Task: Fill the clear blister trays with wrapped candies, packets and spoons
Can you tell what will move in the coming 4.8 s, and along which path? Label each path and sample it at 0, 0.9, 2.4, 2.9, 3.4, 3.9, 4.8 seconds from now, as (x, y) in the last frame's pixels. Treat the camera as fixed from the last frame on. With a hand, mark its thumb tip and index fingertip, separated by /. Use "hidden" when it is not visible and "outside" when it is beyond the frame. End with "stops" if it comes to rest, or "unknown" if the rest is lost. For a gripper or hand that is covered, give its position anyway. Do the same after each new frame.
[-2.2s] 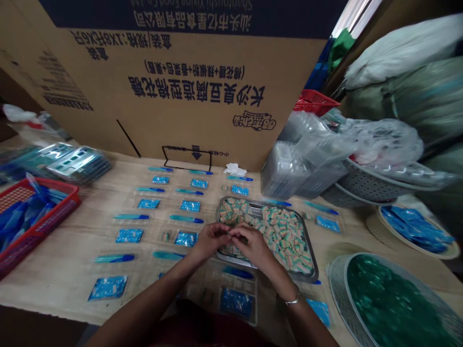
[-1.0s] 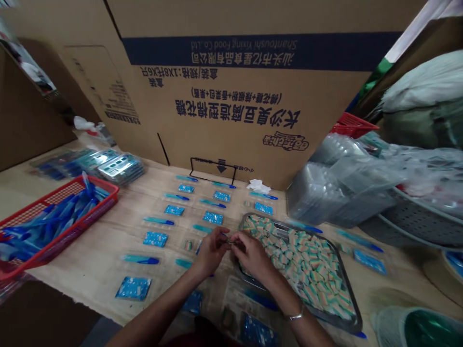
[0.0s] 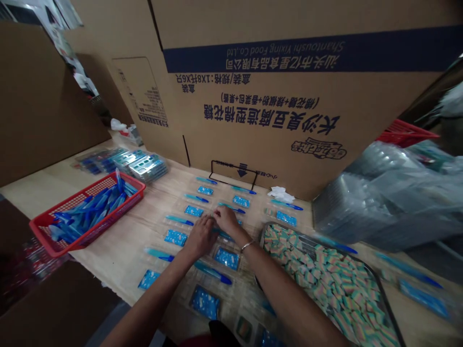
left hand: (214, 233)/(217, 225) (219, 229)/(217, 220) (287, 270)/(280, 260) (290, 265)/(285, 261) (288, 272)/(282, 265) (291, 278)/(287, 271) (288, 265)/(281, 258)
right hand: (213, 215)/(212, 216) (290, 241)/(285, 242) (293, 254)/(288, 254) (282, 262)/(281, 263) (304, 283)/(304, 285) (291, 269)/(287, 271) (284, 262)/(287, 268)

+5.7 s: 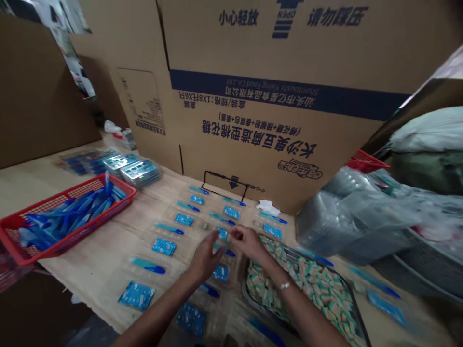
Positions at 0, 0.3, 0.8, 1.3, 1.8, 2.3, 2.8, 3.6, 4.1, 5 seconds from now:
small stack of striped candies: (229, 234) (220, 204) stops
small stack of striped candies: hidden hidden hidden hidden hidden (293, 281) (287, 279) (286, 278) (276, 276) (278, 273)
left hand: (225, 247)/(224, 231) (224, 222)/(220, 208) (224, 222)/(220, 207) (226, 219)/(223, 207) (260, 259)/(260, 261) (293, 285)/(292, 280) (295, 288)/(288, 283) (290, 283)/(281, 272) (282, 285)/(276, 276) (279, 276)/(273, 270)
right hand: (229, 235)/(227, 234) (218, 199)/(219, 197) (216, 201)/(217, 199) (294, 263)/(292, 269) (286, 284)/(285, 283) (291, 284)/(289, 284) (291, 284)/(283, 282) (292, 281)/(286, 284) (297, 268)/(291, 266) (280, 274)/(278, 279)

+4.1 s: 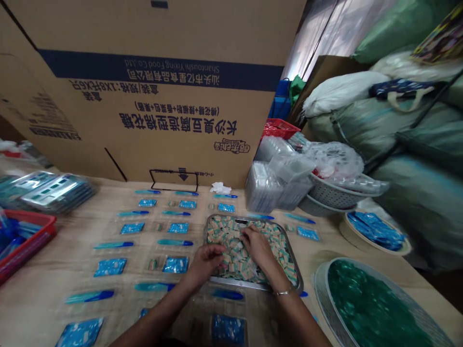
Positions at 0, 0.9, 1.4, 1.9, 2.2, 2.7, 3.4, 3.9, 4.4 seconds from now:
small stack of striped candies: (224, 252) (224, 248) (220, 250) (209, 249) (146, 292) outside outside hidden hidden
left hand: (228, 257)/(226, 251) (224, 251)/(222, 247) (224, 252)/(221, 248) (211, 253)/(210, 248) (165, 289)/(163, 275) outside outside outside (104, 304)/(103, 299)
right hand: (245, 236)/(241, 236) (226, 248)/(228, 253) (239, 234)/(238, 234) (210, 249)/(213, 247) (165, 286)/(165, 287) outside outside (135, 297)/(133, 300) (240, 260)/(234, 261)

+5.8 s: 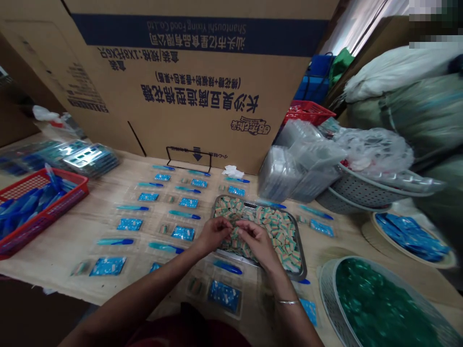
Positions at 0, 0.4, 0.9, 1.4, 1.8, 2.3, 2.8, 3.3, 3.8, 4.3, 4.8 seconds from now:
small stack of striped candies: (234, 225) (232, 228) (228, 228) (228, 237) (224, 230) (226, 229) (225, 228) (229, 228) (216, 242) (209, 278) (203, 272)
left hand: (235, 229)/(231, 230) (234, 235)/(230, 230) (228, 230)/(224, 226) (228, 238)/(228, 237) (227, 237)/(225, 232) (227, 235)/(225, 231) (228, 233)/(227, 228) (229, 229)/(227, 227) (219, 250)/(219, 249) (206, 284)/(211, 283) (206, 275)/(203, 272)
right hand: (237, 230)/(234, 225) (233, 229)/(233, 228) (229, 228)/(231, 229) (230, 236)/(230, 236) (244, 233)/(239, 233) (239, 235)/(235, 235) (241, 227)/(239, 230) (230, 227)/(232, 230) (236, 265)/(233, 271) (232, 267)/(231, 271) (226, 263)/(223, 269)

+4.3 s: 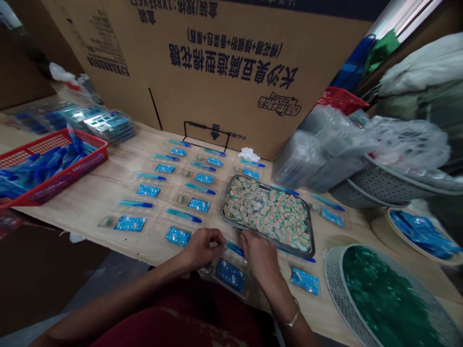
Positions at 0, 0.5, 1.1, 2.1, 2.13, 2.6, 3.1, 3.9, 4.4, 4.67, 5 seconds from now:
small stack of striped candies: (224, 244) (220, 237) (218, 222) (178, 199) (177, 196) (134, 186) (118, 185) hidden hidden (138, 185) (138, 185)
left hand: (221, 248)/(226, 248) (223, 239)/(220, 237) (220, 223)/(214, 221) (184, 199)/(187, 201) (182, 197)/(184, 198) (129, 185)/(131, 182) (120, 190)/(123, 190) unknown
right hand: (244, 238)/(242, 242) (238, 235)/(235, 240) (223, 226)/(221, 231) (187, 201)/(194, 202) (185, 198)/(192, 198) (143, 190)/(144, 190) (129, 189)/(126, 192) (244, 202)/(245, 203) (267, 219)/(262, 219) (259, 218)/(257, 219) (263, 211)/(262, 214)

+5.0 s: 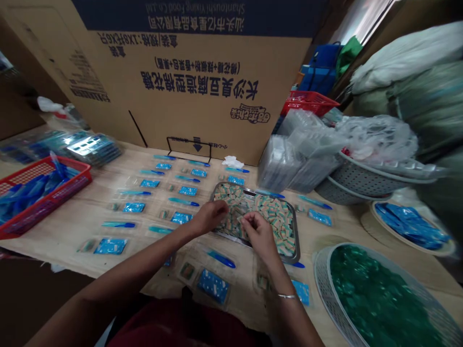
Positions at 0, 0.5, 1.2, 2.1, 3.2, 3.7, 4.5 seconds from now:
small stack of striped candies: (242, 219) (230, 218) (238, 214) (224, 209) (218, 212) (220, 214) (195, 218)
left hand: (220, 214)/(225, 216) (221, 216)/(222, 220) (240, 221)/(239, 219) (226, 217)/(225, 210) (221, 216)/(220, 210) (223, 216)/(221, 211) (192, 213)/(191, 211)
right hand: (243, 219)/(243, 222) (229, 219)/(229, 218) (241, 216)/(240, 218) (236, 220)/(232, 221) (229, 222)/(224, 222) (223, 216)/(223, 216) (195, 221)/(198, 219)

